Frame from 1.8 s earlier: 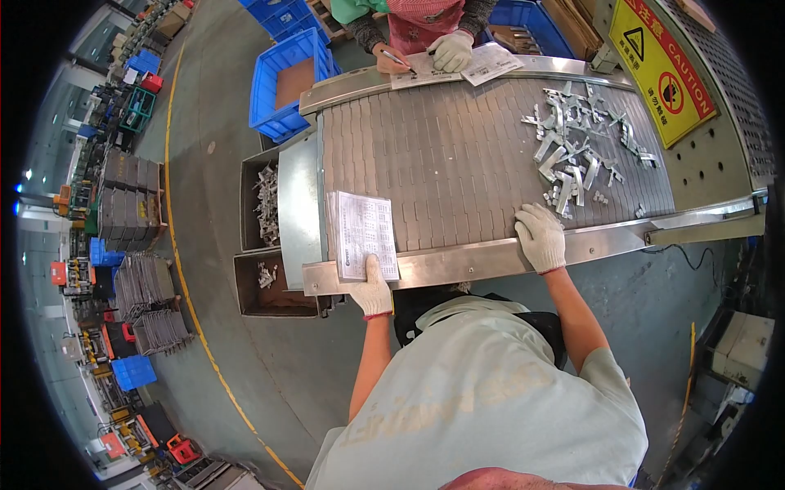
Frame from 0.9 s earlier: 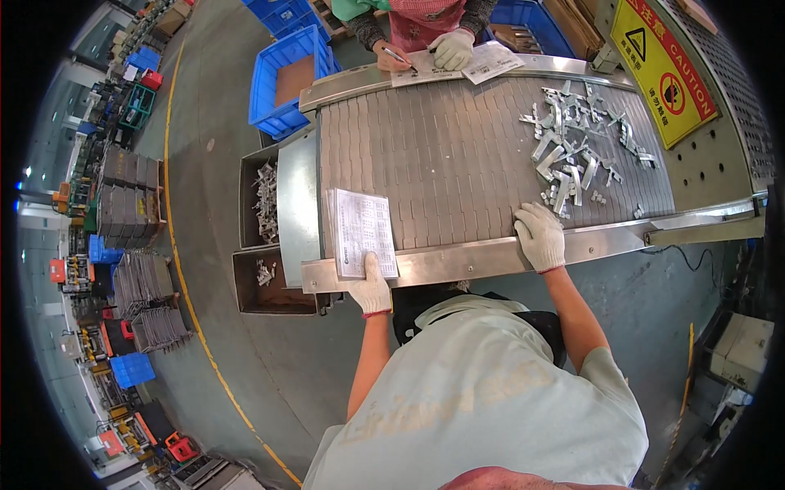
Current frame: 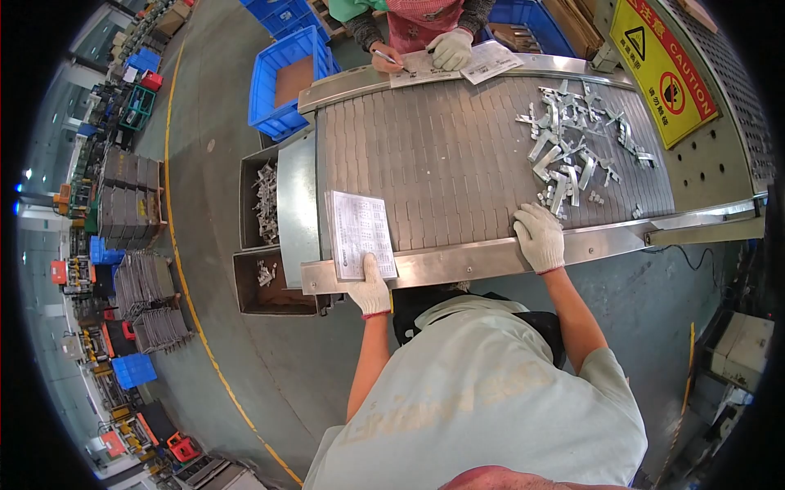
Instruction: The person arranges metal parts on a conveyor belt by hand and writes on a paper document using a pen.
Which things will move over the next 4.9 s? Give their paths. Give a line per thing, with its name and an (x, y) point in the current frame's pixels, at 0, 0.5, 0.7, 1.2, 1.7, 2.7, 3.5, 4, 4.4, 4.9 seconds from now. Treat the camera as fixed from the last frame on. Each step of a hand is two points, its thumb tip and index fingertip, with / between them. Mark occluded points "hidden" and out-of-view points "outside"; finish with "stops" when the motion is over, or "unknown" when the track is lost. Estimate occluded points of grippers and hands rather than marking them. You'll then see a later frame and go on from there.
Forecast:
stack of printed paper forms: (361, 235) (361, 235) (362, 235) (353, 239) (342, 256) (345, 256) (346, 255) stops
left hand: (367, 254)/(361, 256) (367, 255)/(361, 257) (369, 255)/(360, 255) (348, 260)/(350, 250) (332, 272)/(332, 259) (334, 271)/(334, 260) stops

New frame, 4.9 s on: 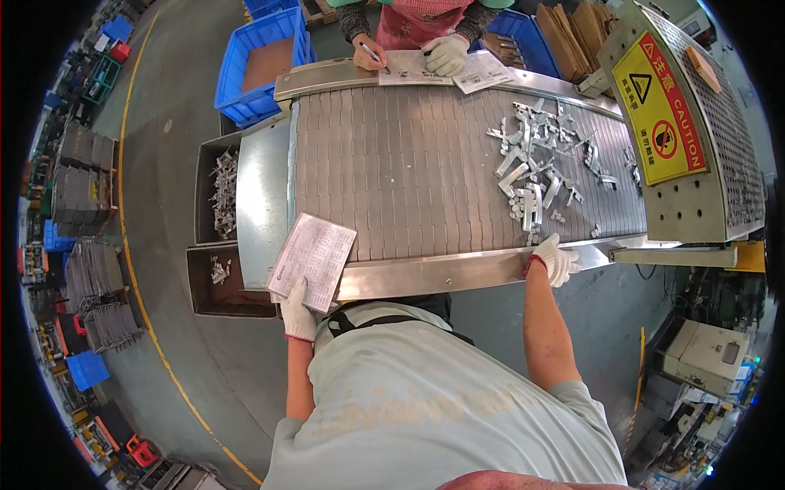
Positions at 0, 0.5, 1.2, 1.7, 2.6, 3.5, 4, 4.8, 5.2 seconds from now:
stack of printed paper forms: (313, 261) (314, 261) (316, 261) (311, 261) (296, 260) (311, 208) (317, 205) (324, 203) (325, 201)
left hand: (299, 280)/(298, 267) (301, 280)/(301, 268) (304, 278)/(299, 265) (302, 280)/(292, 266) (302, 272)/(297, 266) (337, 228)/(330, 248) (342, 228)/(333, 243) (346, 229)/(338, 235) (346, 232)/(333, 231)
right hand: (558, 237)/(576, 256) (560, 237)/(577, 257) (562, 236)/(578, 256) (563, 239)/(579, 259) (587, 255)/(599, 263) (605, 245)/(590, 267) (605, 245)/(592, 267) (607, 246)/(593, 263) (584, 241)/(600, 248)

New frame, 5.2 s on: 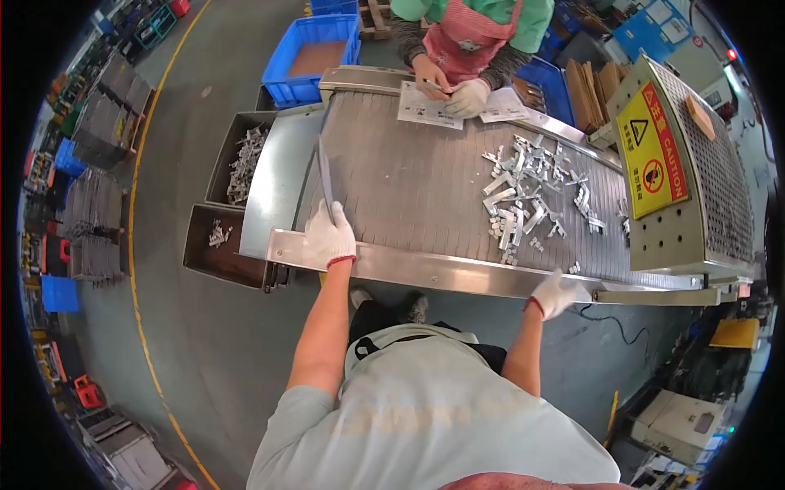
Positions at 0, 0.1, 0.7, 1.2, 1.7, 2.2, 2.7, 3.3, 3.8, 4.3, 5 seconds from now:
stack of printed paper forms: (325, 175) (321, 175) (252, 293) (266, 389) (290, 316) (381, 278) (346, 264) (344, 260) (328, 274) stops
marker pen: (433, 86) (433, 86) (383, 121) (339, 158) (390, 230) (441, 237) (436, 292) (404, 246) (403, 257) (411, 246) (431, 276)
left hand: (335, 204)/(325, 204) (336, 204)/(326, 204) (279, 311)/(282, 303) (303, 392)/(302, 386) (305, 320)/(315, 307) (367, 263)/(371, 261) (345, 258)/(339, 259) (341, 253)/(324, 253) (377, 251)/(387, 241) (380, 245)/(377, 240) (312, 218)/(315, 196)
right hand: (557, 267)/(574, 279) (525, 236)/(546, 234) (426, 118)/(432, 110) (313, 156)/(305, 166) (387, 232)/(386, 229) (447, 252)/(451, 240) (452, 301)/(446, 293) (414, 264)/(412, 248) (422, 256)/(401, 249) (426, 228)/(398, 240) (435, 283)/(430, 270)

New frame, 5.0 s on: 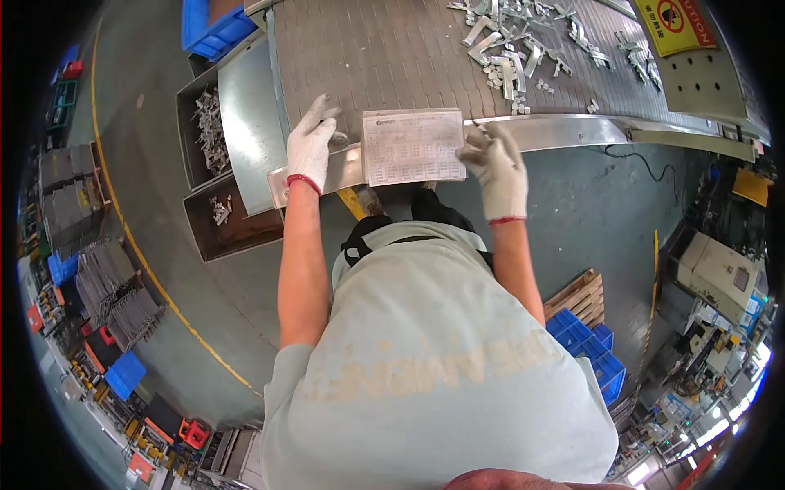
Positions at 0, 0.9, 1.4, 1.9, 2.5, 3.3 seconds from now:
marker pen: (486, 134) (495, 165) (464, 163) (462, 165) (461, 169) (464, 172)
left hand: (331, 121)/(320, 98) (416, 190)/(412, 156) (432, 203)/(432, 161) (433, 206)/(435, 165) (444, 212)/(448, 190) (435, 210)/(441, 187)
right hand: (503, 137)/(488, 126) (481, 172)/(488, 145) (452, 176)/(454, 155) (445, 179)/(444, 166) (445, 184)/(440, 170) (447, 182)/(445, 164)

